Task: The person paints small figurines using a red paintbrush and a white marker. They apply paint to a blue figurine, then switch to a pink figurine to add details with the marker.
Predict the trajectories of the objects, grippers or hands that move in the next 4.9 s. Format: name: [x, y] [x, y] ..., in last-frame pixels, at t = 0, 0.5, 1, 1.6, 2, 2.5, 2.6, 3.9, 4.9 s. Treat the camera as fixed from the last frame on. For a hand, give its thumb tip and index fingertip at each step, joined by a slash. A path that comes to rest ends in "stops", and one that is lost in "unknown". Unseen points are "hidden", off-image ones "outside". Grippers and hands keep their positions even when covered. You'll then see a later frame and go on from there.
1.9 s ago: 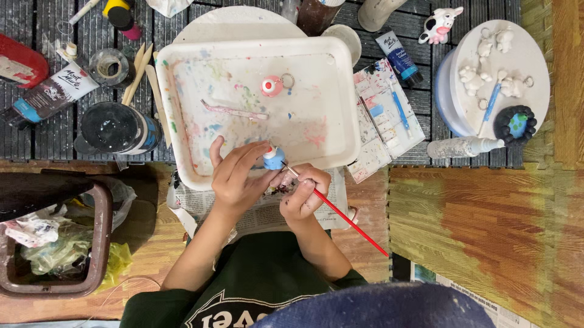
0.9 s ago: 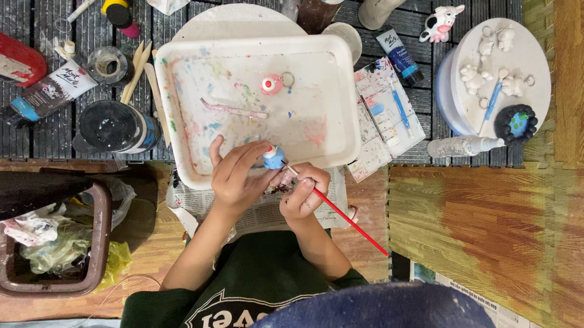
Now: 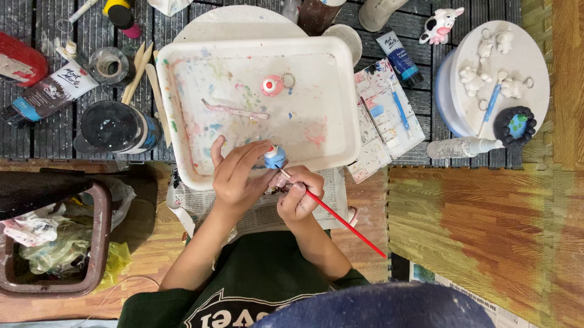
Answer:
red paintbrush: [330, 210] [329, 211] [329, 211] [329, 211] [328, 210] [344, 210] [361, 205] [343, 192] [371, 183]
blue figurine keychain: [275, 158] [275, 157] [275, 157] [276, 156] [275, 156] [273, 158] [272, 158] [265, 156] [263, 152]
left hand: [276, 163]/[263, 147] [276, 164]/[264, 147] [277, 164]/[264, 146] [276, 162]/[265, 146] [276, 162]/[265, 146] [280, 162]/[262, 147] [280, 163]/[261, 147] [271, 170]/[265, 139] [269, 165]/[256, 136]
right hand: [297, 186]/[295, 178] [296, 183]/[295, 177] [295, 182]/[294, 176] [294, 182]/[294, 175] [295, 182]/[293, 175] [320, 188]/[315, 180] [341, 180]/[335, 171] [323, 158]/[314, 143] [356, 159]/[357, 154]

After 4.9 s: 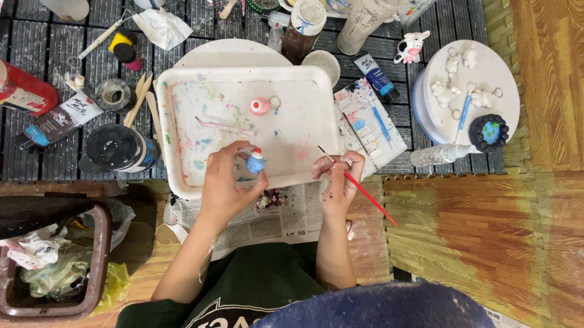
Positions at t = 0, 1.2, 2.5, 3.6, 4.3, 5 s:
red paintbrush: [357, 185] [347, 180] outside outside stops
blue figurine keychain: [255, 161] [220, 149] [213, 162] stops
left hand: [261, 172]/[247, 144] [231, 159]/[202, 124] [150, 127]/[125, 110] [151, 125]/[130, 114] [136, 121]/[121, 123] [105, 129]/[112, 115]
right hand: [341, 163]/[342, 159] [323, 164]/[326, 162] outside outside outside [355, 17]/[345, 8]

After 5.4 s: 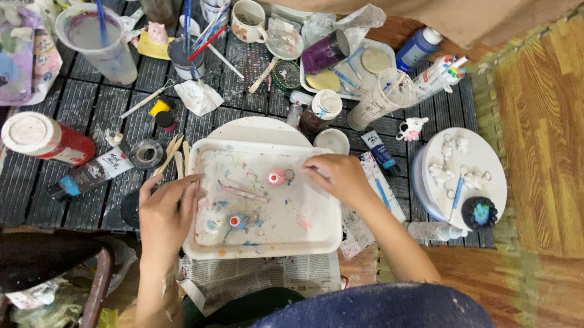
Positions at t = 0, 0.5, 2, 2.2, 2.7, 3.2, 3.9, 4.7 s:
white marker: hidden hidden hidden hidden hidden hidden [488, 67] [326, 210]
black paint jar: [134, 210] [134, 210] [149, 212] [155, 209] [152, 198] stops
left hand: [192, 186]/[195, 178] [260, 211]/[261, 180] [180, 224]/[140, 185] [163, 227]/[130, 189] [122, 214]/[111, 180] [151, 173]/[143, 152] [404, 138]/[408, 124] [293, 227]/[296, 209]
right hand: [308, 171]/[307, 165] [279, 178]/[258, 164] [306, 177]/[301, 167] [304, 180]/[298, 169] [316, 190]/[311, 177] [442, 153]/[445, 148] [525, 48]/[531, 39] [359, 207]/[364, 188]

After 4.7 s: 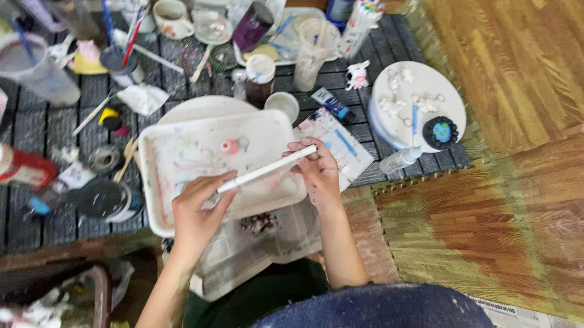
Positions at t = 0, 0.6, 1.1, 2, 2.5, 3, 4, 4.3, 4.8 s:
pink figurine keychain: [230, 147] [230, 147] [230, 147] [230, 147] [223, 153] [234, 160] [251, 206] [242, 205] [240, 196]
white marker: [267, 169] [255, 199] [322, 214] [404, 184] [242, 152] [262, 156] [281, 201] [281, 202] [298, 194]
white marker cap: [227, 186] [214, 217] [286, 235] [266, 264] [180, 221] [192, 212] [223, 215] [214, 219] [220, 203]
left hand: [236, 191]/[233, 173] [220, 219]/[212, 207] [280, 242]/[274, 251] [268, 272]/[262, 260] [187, 221]/[186, 215] [224, 218]/[198, 198] [255, 217]/[230, 208] [248, 210]/[221, 213] [248, 204]/[229, 189]
right hand: [302, 159]/[304, 141] [290, 190]/[290, 175] [295, 226]/[298, 230] [390, 171]/[383, 172] [229, 166]/[235, 147] [241, 170]/[252, 155] [258, 219]/[265, 191] [258, 218]/[276, 198] [274, 193]/[288, 183]

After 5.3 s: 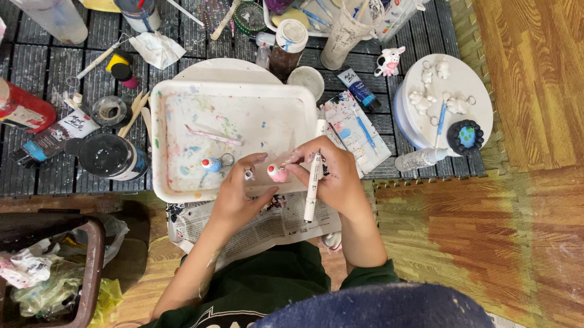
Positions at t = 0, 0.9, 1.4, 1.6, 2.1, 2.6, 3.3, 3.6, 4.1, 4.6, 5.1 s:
pink figurine keychain: [277, 173] [272, 179] [277, 173] [277, 173] [273, 177] [271, 182] [277, 183] [288, 178] [284, 179] [274, 176] [262, 185]
white marker: [315, 173] [310, 175] [318, 170] [319, 170] [319, 169] [380, 193] [305, 195] [316, 188] [315, 187] [307, 192] [304, 183]
white marker cap: [248, 174] [251, 180] [242, 179] [239, 178] [250, 178] [244, 184] [251, 204] [240, 195] [242, 195] [240, 180] [238, 182]
left hand: [275, 189]/[258, 161] [278, 194]/[264, 171] [272, 187]/[251, 176] [269, 186]/[251, 169] [281, 189]/[259, 180] [276, 194]/[252, 187] [280, 193]/[254, 195] [282, 198]/[248, 192] [282, 196]/[250, 192] [277, 193]/[252, 181] [254, 188]/[248, 187]
right hand: [290, 167]/[302, 156] [285, 170]/[300, 160] [291, 164]/[311, 157] [292, 163]/[311, 156] [292, 163]/[312, 157] [377, 177]/[370, 161] [277, 196]/[298, 178] [295, 190]/[307, 174] [291, 190]/[304, 174] [277, 193]/[301, 177] [283, 185]/[295, 176]

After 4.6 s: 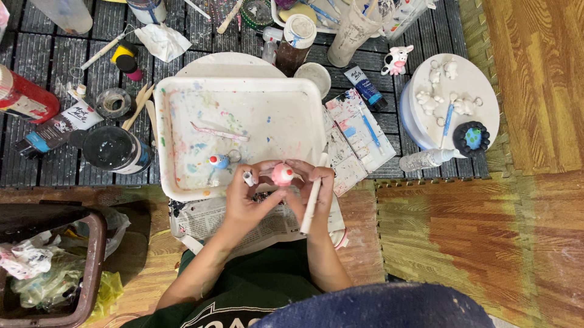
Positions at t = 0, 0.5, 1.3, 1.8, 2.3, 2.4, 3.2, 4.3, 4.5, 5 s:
pink figurine keychain: [283, 175] [270, 184] [285, 165] [296, 155] [296, 153] [295, 154] [273, 162] [307, 164] [293, 166] [271, 172]
white marker: [315, 191] [311, 182] [323, 152] [336, 149] [337, 149] [336, 151] [334, 166] [332, 187] [319, 184] [297, 187]
white marker cap: [247, 178] [246, 179] [249, 182] [266, 187] [268, 186] [265, 185] [244, 169] [222, 210] [188, 202] [203, 192]
left hand: [284, 191]/[259, 179] [261, 186]/[255, 185] [263, 184]/[261, 173] [283, 200]/[269, 180] [285, 192]/[272, 174] [285, 190]/[270, 173] [284, 169]/[254, 164] [246, 193]/[233, 196] [210, 187]/[193, 194] [222, 183]/[209, 184]
right hand: [284, 191]/[309, 176] [289, 184]/[303, 175] [296, 154]/[310, 148] [308, 141]/[322, 136] [307, 143]/[321, 137] [305, 145]/[320, 139] [311, 150]/[325, 151] [304, 175]/[333, 169] [289, 177]/[317, 170] [266, 181]/[291, 177]

